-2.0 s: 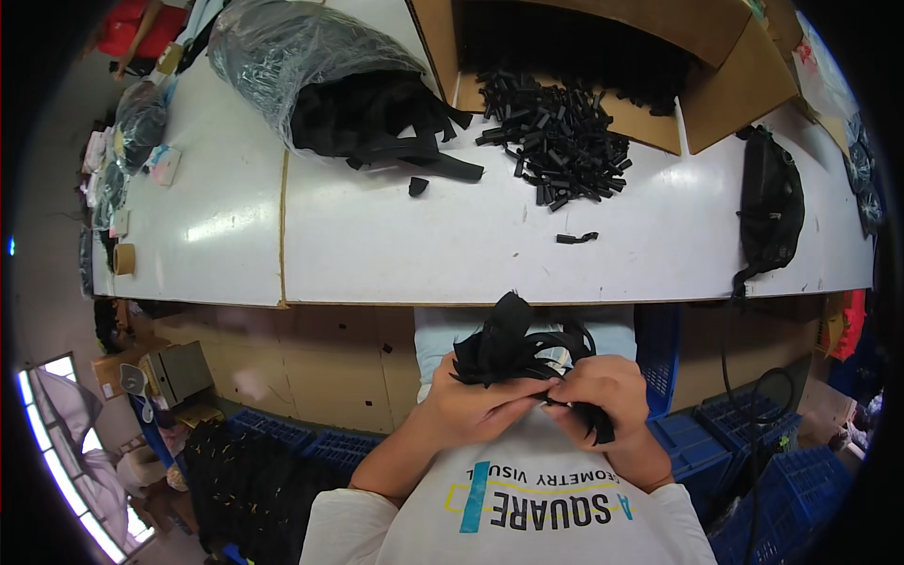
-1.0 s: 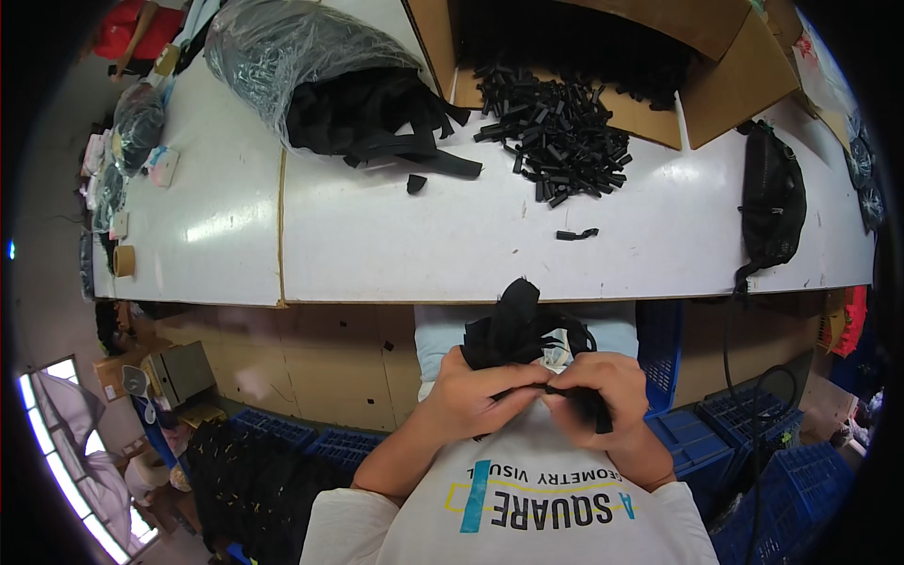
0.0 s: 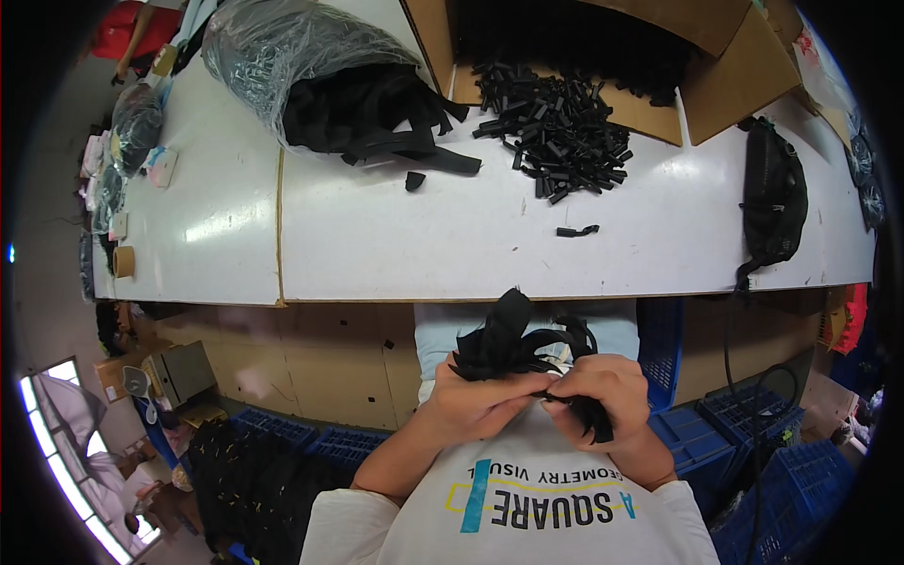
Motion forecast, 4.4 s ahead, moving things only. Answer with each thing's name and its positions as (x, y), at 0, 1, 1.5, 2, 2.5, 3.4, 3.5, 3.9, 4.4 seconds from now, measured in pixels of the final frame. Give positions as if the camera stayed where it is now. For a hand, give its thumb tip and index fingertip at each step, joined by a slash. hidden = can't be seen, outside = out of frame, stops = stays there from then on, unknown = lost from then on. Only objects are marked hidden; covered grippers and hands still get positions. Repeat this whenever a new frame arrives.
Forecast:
bundle of black zipper strips: (504, 345) (503, 339) (512, 331) (515, 321) (524, 329) (494, 330) (499, 333) (489, 343) (495, 317)
left hand: (531, 395)/(550, 376) (533, 386)/(544, 371) (531, 386)/(535, 374) (551, 368)/(544, 359) (553, 378)/(545, 366) (493, 378)/(516, 373) (498, 389)/(519, 385) (497, 400)/(505, 394) (513, 361)/(524, 356)
right hand: (542, 399)/(559, 385) (542, 393)/(555, 383) (545, 385)/(554, 371) (572, 349)/(580, 341) (619, 321)/(600, 331) (608, 356)/(603, 334) (616, 356)/(608, 335) (673, 348)/(649, 323) (593, 255)/(568, 231)

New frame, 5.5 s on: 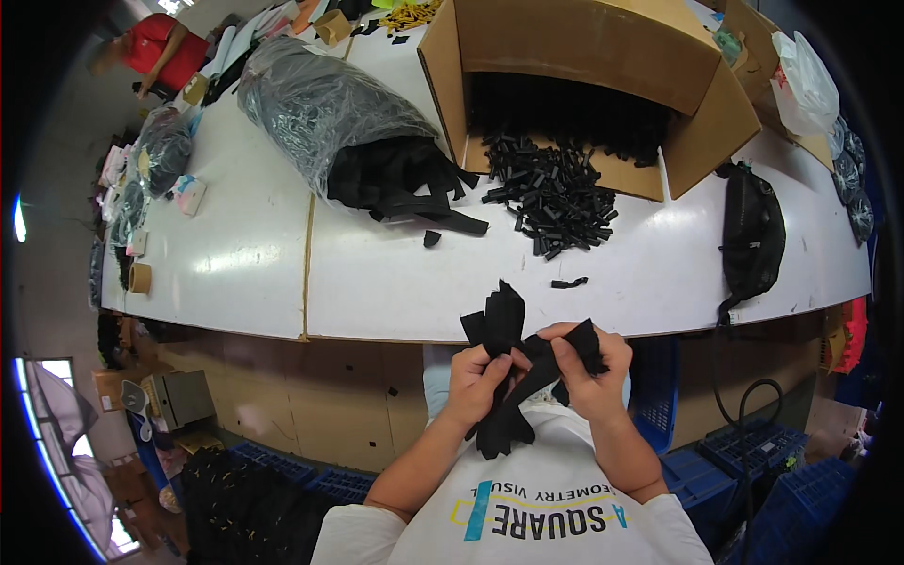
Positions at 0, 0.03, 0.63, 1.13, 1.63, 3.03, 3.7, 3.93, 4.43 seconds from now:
bundle of black zipper strips: (501, 347) (501, 347) (499, 348) (489, 347) (549, 359) (549, 371) (541, 369) (535, 363) (516, 362)
left hand: (511, 358)/(521, 356) (511, 357)/(523, 350) (500, 366)/(523, 368) (508, 385)/(516, 372) (555, 394)/(551, 380) (546, 427)/(549, 408) (554, 420)/(543, 406) (550, 414)/(540, 406) (545, 404)/(534, 394)
right hand: (549, 347)/(542, 338) (549, 349)/(540, 339) (556, 362)/(552, 364) (596, 366)/(588, 366) (616, 377)/(614, 362) (563, 421)/(567, 415) (565, 404)/(562, 397) (560, 405)/(560, 410) (551, 383)/(545, 400)

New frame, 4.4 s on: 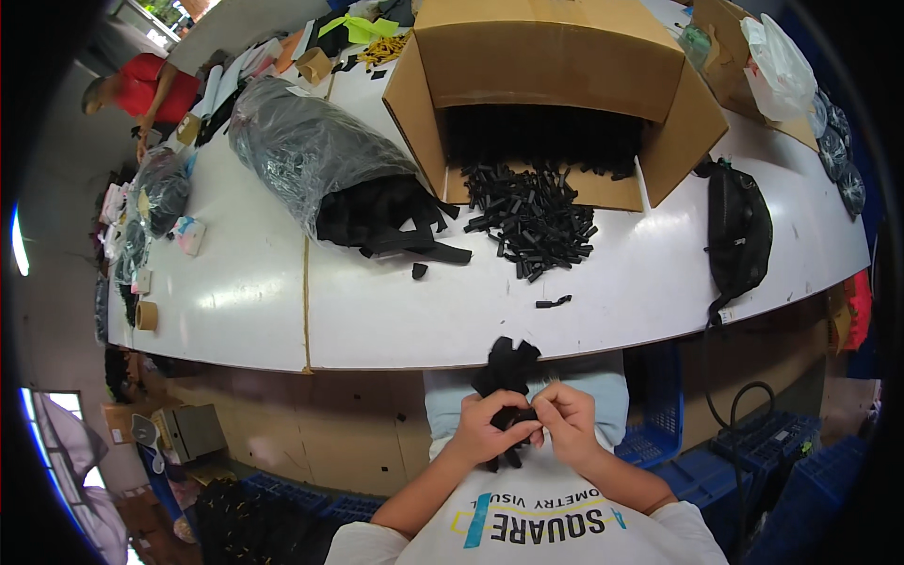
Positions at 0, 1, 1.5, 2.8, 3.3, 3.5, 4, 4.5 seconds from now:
bundle of black zipper strips: (504, 383) (472, 378) (496, 378) (477, 386) (461, 402) (459, 410) (459, 414) (471, 425)
black zipper slider with pull tab: (554, 302) (560, 294) (540, 378) (522, 389) (525, 394) (523, 398) stops
left hand: (536, 420)/(525, 412) (504, 402)/(500, 399) (529, 399)/(531, 388) (516, 409)/(512, 400) (506, 423)/(503, 415) (508, 429)/(506, 423) (510, 433)/(506, 422) (503, 437)/(502, 427)
right hand: (539, 400)/(535, 416) (578, 315)/(580, 309) (560, 384)/(559, 376) (533, 416)/(523, 402) (518, 415)/(515, 412) (518, 420)/(516, 417) (522, 435)/(520, 425) (532, 441)/(525, 428)

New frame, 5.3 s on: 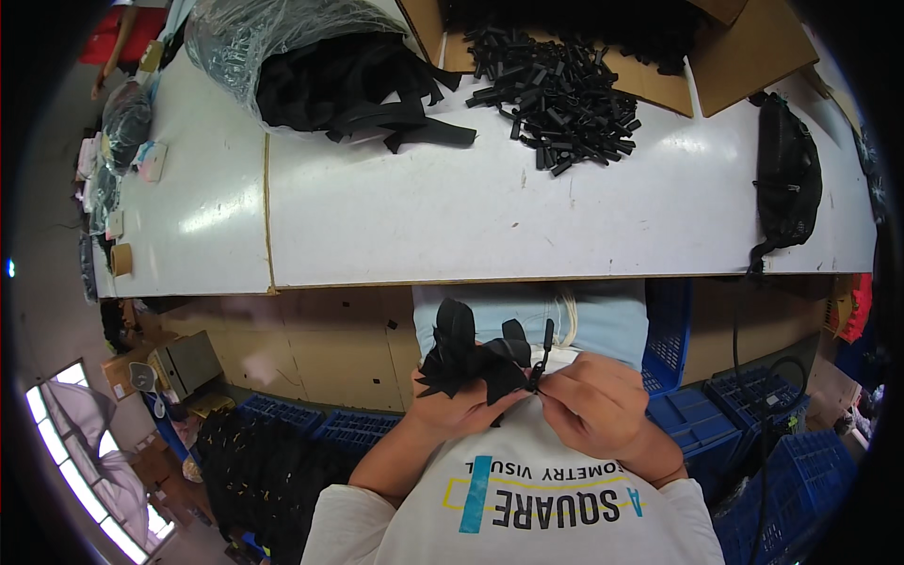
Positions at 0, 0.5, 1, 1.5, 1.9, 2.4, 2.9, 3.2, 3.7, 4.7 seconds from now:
bundle of black zipper strips: (470, 362) (499, 353) (501, 357) (475, 341) (468, 352) (469, 372) (472, 371) (480, 357) (502, 362) (502, 361)
black zipper slider with pull tab: (545, 347) (546, 347) (547, 347) (548, 347) (560, 361) (564, 381) (566, 384) (546, 367) hidden hidden
left hand: (516, 385)/(521, 372) (525, 395)/(538, 379) (530, 399)/(542, 383) (525, 384)/(527, 367) (523, 385)/(528, 375) (523, 385)/(535, 376) (527, 390)/(532, 377) (528, 387)/(531, 376) (522, 402)/(539, 387) (531, 400)/(536, 388)
right hand: (548, 393)/(548, 378) (533, 405)/(544, 388) (540, 404)/(547, 386) (546, 395)/(550, 384) (548, 393)/(548, 384) (550, 395)/(554, 390) (548, 399)/(550, 391) (545, 401)/(549, 389) (534, 407)/(543, 388) (534, 403)/(543, 388)

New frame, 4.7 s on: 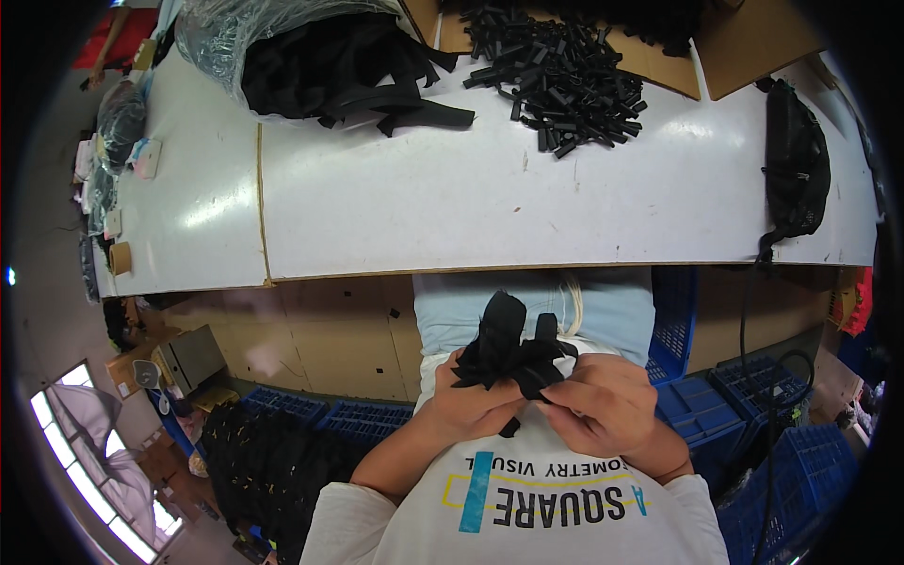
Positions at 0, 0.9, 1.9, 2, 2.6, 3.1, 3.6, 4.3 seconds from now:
bundle of black zipper strips: (506, 353) (504, 346) (509, 320) (517, 326) (516, 316) (497, 336) (508, 324) (521, 304)
left hand: (536, 393)/(541, 381) (536, 379)/(544, 368) (543, 377)/(556, 359) (545, 380)/(558, 362) (553, 374)/(555, 357) (505, 360)/(524, 338) (553, 373)/(537, 371) (566, 368)/(550, 346)
right hand: (539, 397)/(549, 382) (540, 391)/(551, 376) (565, 388)/(575, 379) (574, 393)/(585, 383) (562, 368)/(576, 332) (582, 370)/(582, 360) (581, 333)/(580, 315) (580, 327)/(577, 341)

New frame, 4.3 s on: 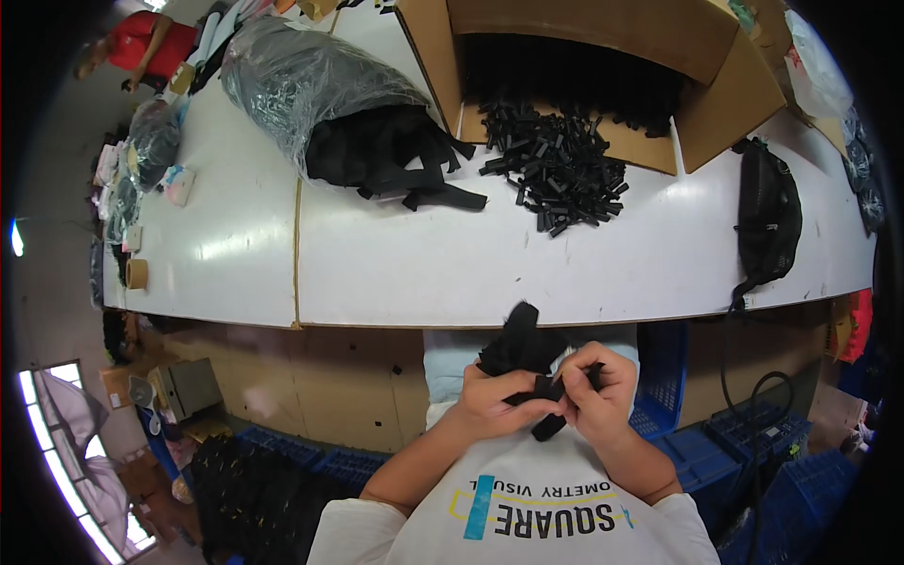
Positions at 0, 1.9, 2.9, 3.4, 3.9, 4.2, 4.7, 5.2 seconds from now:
bundle of black zipper strips: (520, 353) (526, 312) (525, 335) (523, 334) (516, 334) (501, 328) (467, 330) (471, 361)
black zipper slider with pull tab: hidden (583, 321) (570, 352) (558, 364) (559, 341) (560, 325) (533, 319) (562, 364)
left hand: (555, 405)/(543, 387) (560, 347)/(566, 334) (549, 371)/(561, 358) (545, 374)/(551, 365) (544, 374)/(544, 365) (541, 366)/(541, 349) (513, 357)/(507, 345) (533, 394)/(529, 382)
right hand: (566, 369)/(564, 380) (610, 340)/(610, 330) (578, 369)/(579, 371) (572, 368)/(569, 369) (570, 372)/(561, 361) (563, 379)/(551, 357) (553, 367)/(553, 335) (545, 385)/(546, 374)

